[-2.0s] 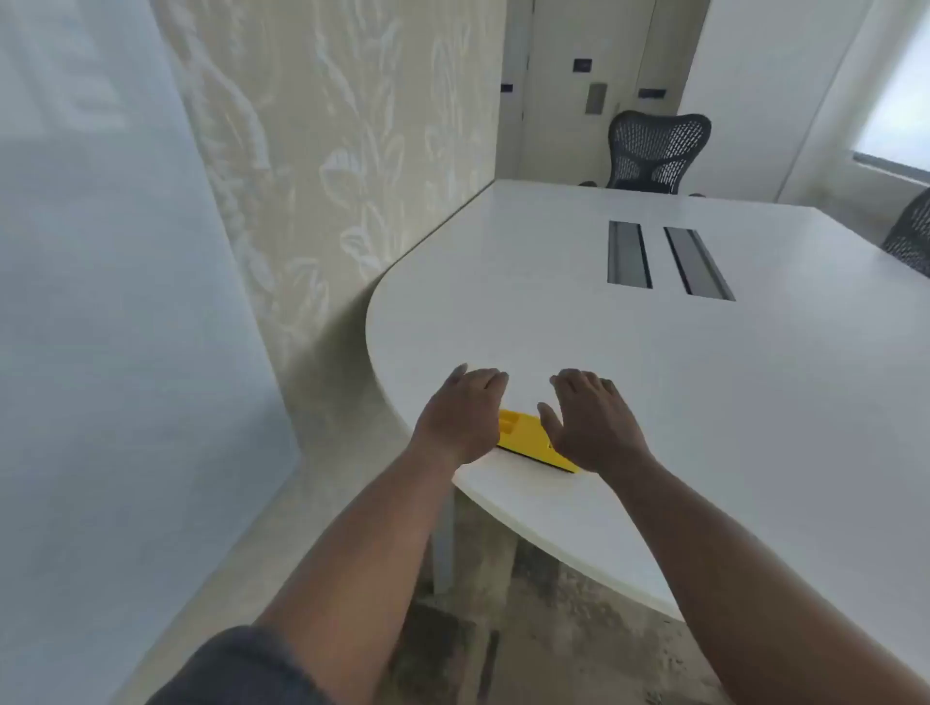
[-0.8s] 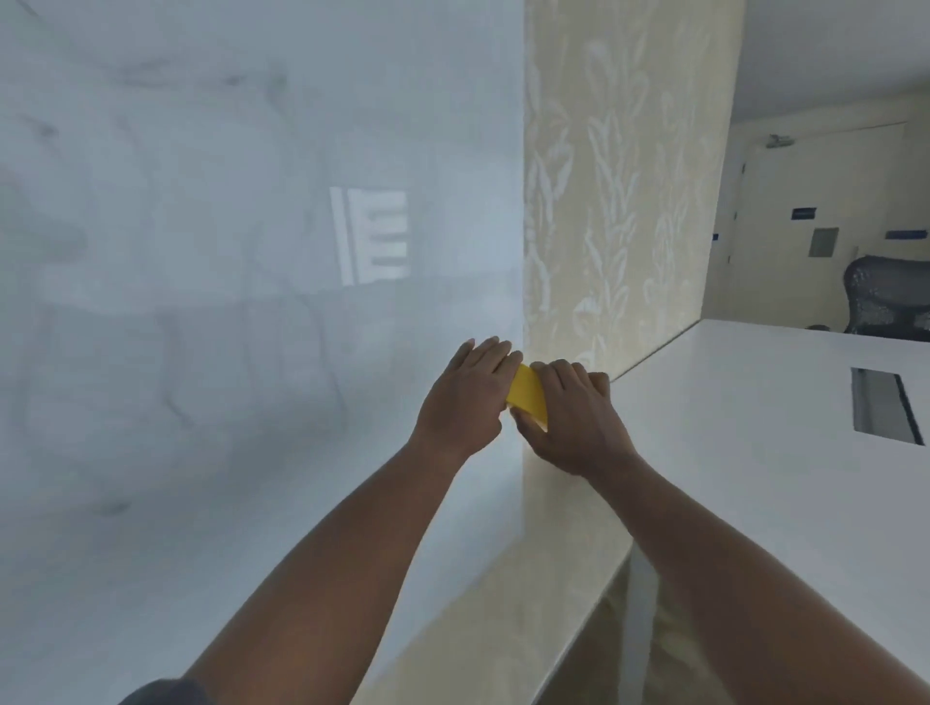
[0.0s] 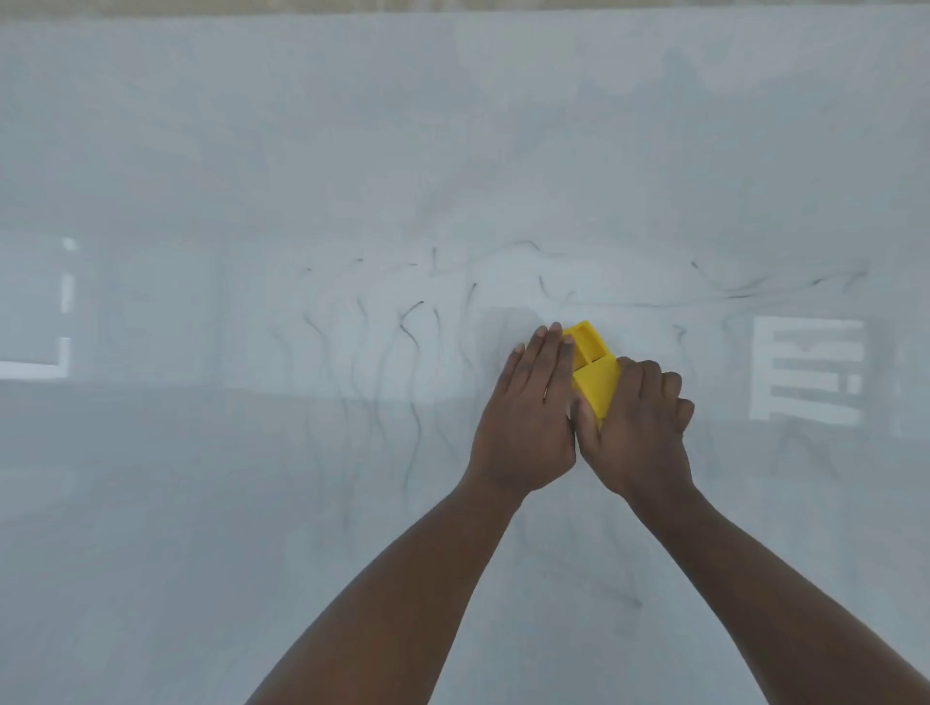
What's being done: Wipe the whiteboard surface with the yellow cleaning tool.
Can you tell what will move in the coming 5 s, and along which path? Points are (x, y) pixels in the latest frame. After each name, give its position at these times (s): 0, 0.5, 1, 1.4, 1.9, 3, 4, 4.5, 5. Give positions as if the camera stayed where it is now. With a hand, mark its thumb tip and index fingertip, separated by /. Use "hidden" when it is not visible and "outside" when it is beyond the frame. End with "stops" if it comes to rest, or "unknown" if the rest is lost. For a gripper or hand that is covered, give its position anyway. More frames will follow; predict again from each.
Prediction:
yellow whiteboard eraser: (597, 378) (481, 313) (355, 266) (255, 349) (266, 507) (421, 345) (484, 251) (338, 414) (376, 601)
left hand: (564, 398)/(559, 344) (327, 373)/(317, 315) (247, 372)/(233, 324) (229, 397)/(222, 348) (226, 423)/(212, 375) (293, 364)/(277, 312) (313, 335)/(298, 285) (290, 362)/(282, 314) (369, 419)/(362, 366)
right hand: (582, 394)/(623, 379) (476, 323)/(522, 284) (359, 273)/(392, 232) (264, 358)/(270, 312) (276, 517)/(277, 476) (422, 346)/(455, 310) (482, 253)/(526, 222) (345, 422)/(358, 379) (372, 610)/(394, 571)

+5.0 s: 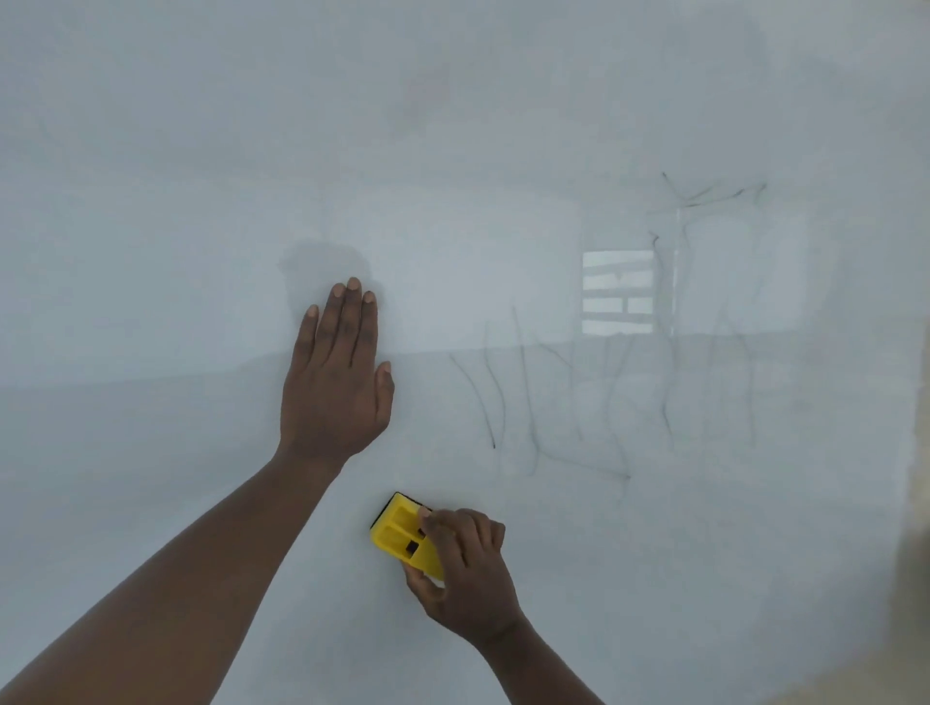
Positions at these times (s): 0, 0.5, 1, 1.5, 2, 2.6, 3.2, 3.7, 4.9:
yellow whiteboard eraser: (421, 545) (665, 476) (458, 435) (621, 358) (657, 358) (475, 434) (631, 210) (785, 193) (751, 272)
left hand: (375, 356)/(356, 293) (376, 358)/(357, 293) (371, 359)/(358, 295) (371, 358)/(354, 292) (373, 358)/(341, 295) (367, 355)/(338, 298) (528, 264)/(505, 207) (532, 263)/(506, 206) (546, 295)/(514, 242)
right hand: (406, 559)/(423, 513) (644, 468)/(682, 468) (437, 438)/(473, 402) (600, 355)/(641, 342) (641, 344)/(668, 358) (459, 444)/(470, 399) (615, 213)/(646, 179) (772, 188)/(807, 180) (729, 276)/(770, 252)

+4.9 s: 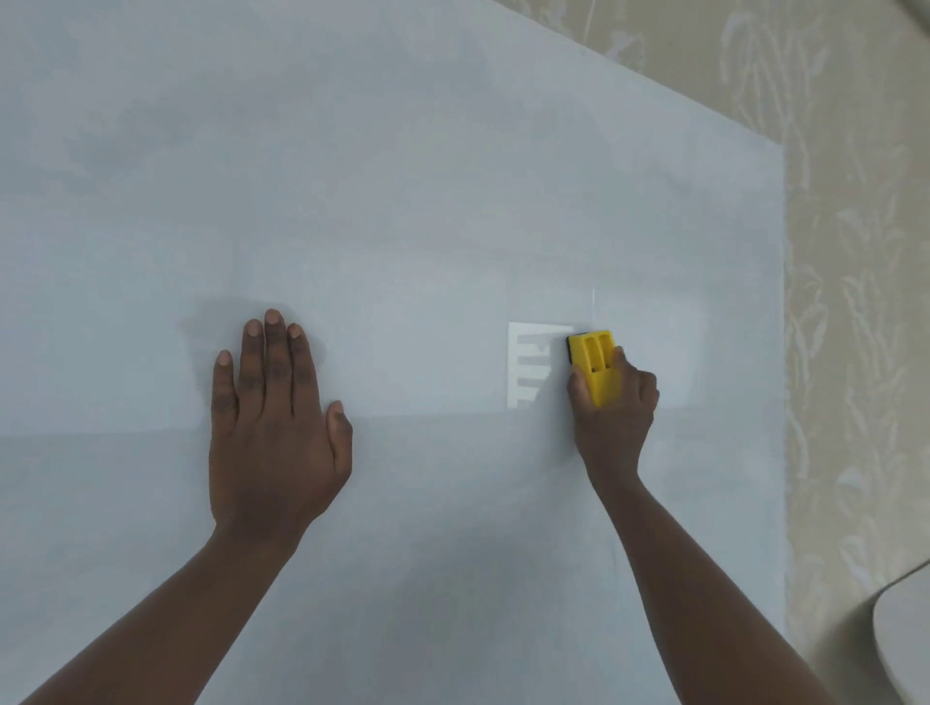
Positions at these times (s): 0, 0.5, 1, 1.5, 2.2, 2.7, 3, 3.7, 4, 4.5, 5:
yellow whiteboard eraser: (597, 374) (597, 420) (554, 506) (636, 521) outside (608, 574) (628, 543) (397, 510) (373, 510) (323, 501) (367, 520)
left hand: (324, 397)/(278, 326) (326, 399)/(283, 329) (336, 419)/(298, 348) (352, 449)/(315, 379) (352, 450)/(318, 381) (352, 452)/(318, 381) (352, 452)/(318, 382) (320, 579)/(325, 494) (334, 555)/(303, 474) (248, 547)/(220, 463) (282, 559)/(255, 475)
right hand: (574, 376)/(615, 352) (574, 415)/(615, 396) (530, 515)/(571, 478) (614, 528)/(649, 496) outside/(476, 683) (578, 576)/(623, 552) (602, 535)/(646, 526) (371, 553)/(381, 468) (346, 558)/(349, 465) (375, 521)/(388, 446) (442, 537)/(449, 474)

